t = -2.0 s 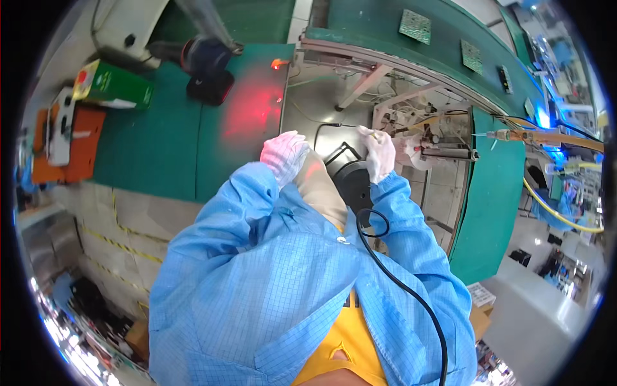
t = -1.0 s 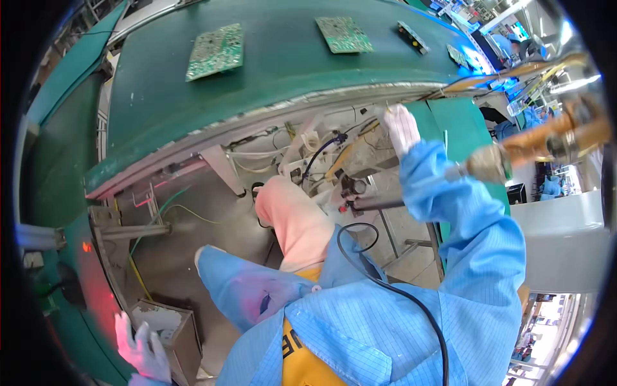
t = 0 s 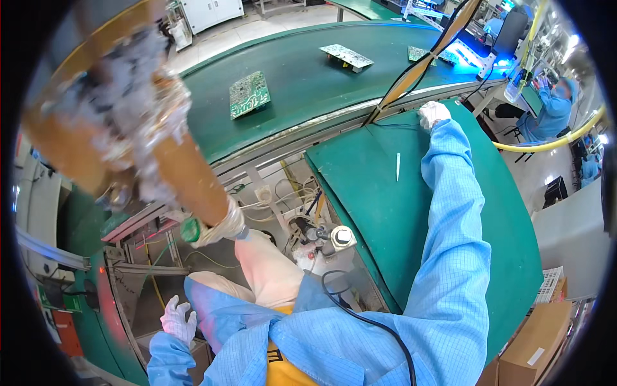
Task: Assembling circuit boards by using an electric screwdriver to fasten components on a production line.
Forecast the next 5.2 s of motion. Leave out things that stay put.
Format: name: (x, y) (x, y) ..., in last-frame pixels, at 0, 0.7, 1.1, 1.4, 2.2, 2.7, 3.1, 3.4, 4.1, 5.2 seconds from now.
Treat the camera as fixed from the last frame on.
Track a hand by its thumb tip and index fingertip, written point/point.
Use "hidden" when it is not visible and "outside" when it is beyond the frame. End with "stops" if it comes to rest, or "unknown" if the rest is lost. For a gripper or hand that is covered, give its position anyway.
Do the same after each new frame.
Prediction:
cream and green circuit board: hidden hidden hidden hidden (153, 140) (117, 200) (106, 298) (99, 317) (88, 296) (155, 264)
tape-wrapped dispenser tool with blue tip: (217, 220) (217, 220) (217, 220) (217, 220) (217, 220) (217, 215) (177, 163) (164, 165) (170, 165) (119, 216)
left hand: (193, 317)/(186, 308) (202, 320)/(196, 317) (194, 299)/(187, 292) (180, 252)/(172, 242) (174, 143)/(161, 128) (112, 211)/(111, 195) (107, 307)/(104, 286) (96, 324)/(94, 306) (83, 311)/(82, 302) (150, 267)/(167, 239)
right hand: (425, 122)/(425, 117) (403, 101)/(409, 104) (412, 103)/(413, 106) (421, 99)/(419, 107) (376, 203)/(398, 116) (189, 191)/(238, 82) (170, 103)/(188, 58) (145, 99)/(173, 52) (154, 113)/(177, 65) (105, 171)/(104, 132)

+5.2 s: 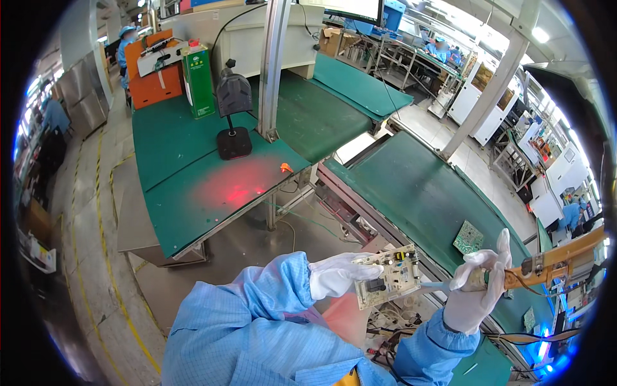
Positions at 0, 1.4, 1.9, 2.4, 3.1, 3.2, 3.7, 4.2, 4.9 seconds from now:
cream and green circuit board: (388, 276) (405, 303) (401, 304) (389, 307) (388, 309) (388, 307) (390, 307) (385, 306) (384, 301)
tape-wrapped dispenser tool with blue tip: (477, 280) (475, 288) (474, 288) (477, 281) (477, 283) (478, 283) (477, 286) (478, 287) (478, 294)
left hand: (379, 269)/(390, 265) (400, 308)/(404, 287) (397, 312)/(403, 290) (362, 305)/(383, 296) (366, 311)/(391, 284) (365, 309)/(389, 282) (376, 296)/(387, 283) (374, 288)/(380, 281) (377, 274)/(386, 277)
right hand: (502, 265)/(502, 231) (498, 279)/(505, 247) (504, 284)/(501, 244) (502, 275)/(496, 238) (502, 282)/(496, 244) (505, 284)/(497, 246) (503, 280)/(498, 249) (508, 286)/(505, 251) (506, 292)/(506, 259)

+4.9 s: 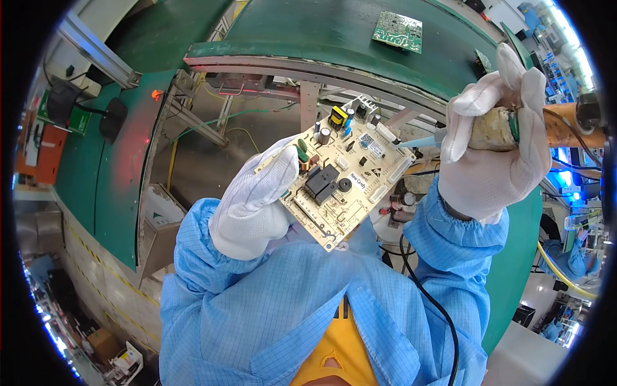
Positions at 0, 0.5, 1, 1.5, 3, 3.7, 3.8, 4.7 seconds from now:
cream and green circuit board: (339, 174) (306, 126) (150, 23) (129, 44) stops
cream and green circuit board: (398, 32) (398, 32) (398, 32) (398, 32) (114, 144) (102, 128) (105, 126) (324, 134)
tape-wrapped dispenser tool with blue tip: (495, 129) (501, 121) (519, 140) (520, 137) (503, 111) (507, 117) (507, 118) (485, 102)
left hand: (294, 148)/(324, 137) (284, 121)/(298, 96) (164, 32)/(154, 26) (379, 41)/(370, 3) (113, 154)/(120, 133) (93, 144)/(92, 134) (95, 142)/(94, 132) (322, 141)/(337, 116)
right hand: (539, 118)/(513, 51) (540, 105)/(514, 49) (548, 130)/(522, 95) (543, 125)/(519, 95) (534, 88)/(517, 54) (526, 104)/(532, 69) (519, 105)/(537, 72) (526, 71)/(486, 14)

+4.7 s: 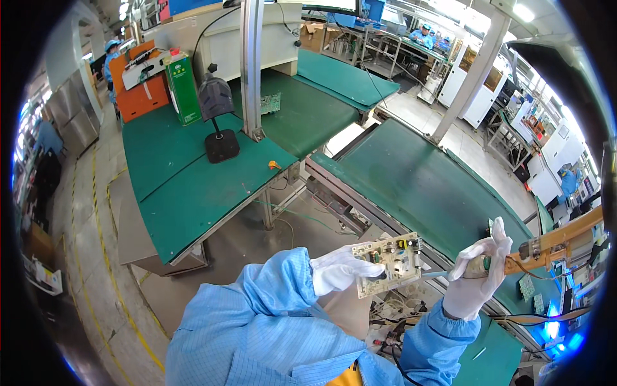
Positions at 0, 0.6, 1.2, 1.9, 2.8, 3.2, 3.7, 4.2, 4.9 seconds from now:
cream and green circuit board: (388, 264) (401, 277) (407, 295) (397, 292) (392, 296) (388, 295) (390, 294) (378, 287) (375, 284)
left hand: (382, 268)/(393, 258) (395, 286)/(407, 269) (404, 308)/(406, 292) (375, 307)/(391, 292) (360, 310)/(384, 295) (354, 311)/(378, 285) (358, 306)/(383, 292) (352, 291)/(360, 274) (337, 289)/(362, 275)
right hand: (503, 251)/(497, 218) (512, 246)/(495, 212) (504, 266)/(504, 231) (506, 255)/(499, 219) (505, 260)/(491, 230) (503, 271)/(495, 239) (498, 264)/(491, 233) (504, 272)/(500, 239) (510, 269)/(500, 236)

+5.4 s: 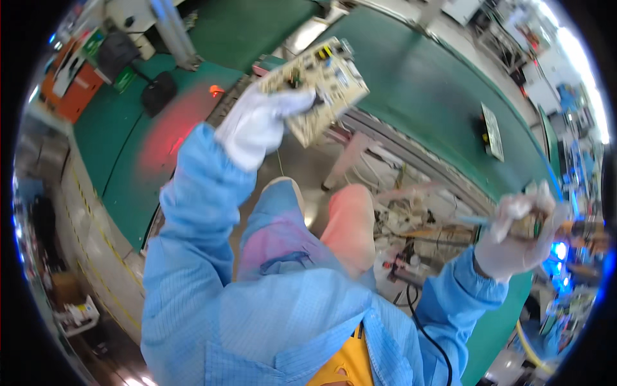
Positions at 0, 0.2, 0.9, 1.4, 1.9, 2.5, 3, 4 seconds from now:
cream and green circuit board: (313, 91) (247, 24) (206, 26) stops
cream and green circuit board: (492, 132) (492, 132) (492, 132) (485, 125) (482, 141) (453, 76) (324, 100) (155, 111)
tape-wrapped dispenser tool with blue tip: (525, 226) (528, 233) (530, 235) (523, 250) (521, 257) (524, 266) (521, 247) (526, 223)
left hand: (313, 91)/(326, 70) (249, 28)/(246, 20) (406, 55)/(393, 36) (492, 167)/(496, 134) (466, 139)/(473, 128) (458, 78)/(449, 77) (318, 141)/(328, 106) (141, 125)/(154, 99)
right hand: (557, 224)/(546, 183) (560, 230)/(542, 201) (558, 230)/(544, 203) (549, 244)/(534, 228) (543, 242)/(529, 229) (546, 254)/(530, 236) (550, 238)/(541, 208) (526, 200)/(558, 190)

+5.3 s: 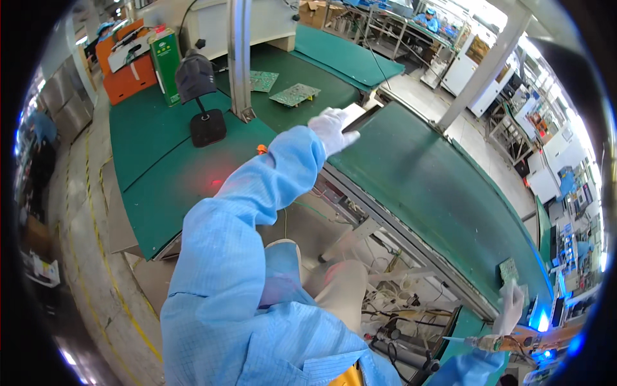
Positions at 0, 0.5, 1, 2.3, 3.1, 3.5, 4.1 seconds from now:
cream and green circuit board: (508, 271) (511, 275) (501, 227) (453, 243) (412, 192) (329, 185) (209, 156)
left hand: (354, 135)/(345, 113) (383, 185)/(382, 163) (395, 188)/(393, 157) (443, 250)/(487, 223) (409, 197)/(415, 196) (318, 203)/(326, 190) (198, 161)/(210, 154)
right hand: (514, 285)/(512, 282) (500, 287)/(509, 271) (512, 245)/(510, 244) (457, 252)/(463, 247) (482, 264)/(486, 260) stops

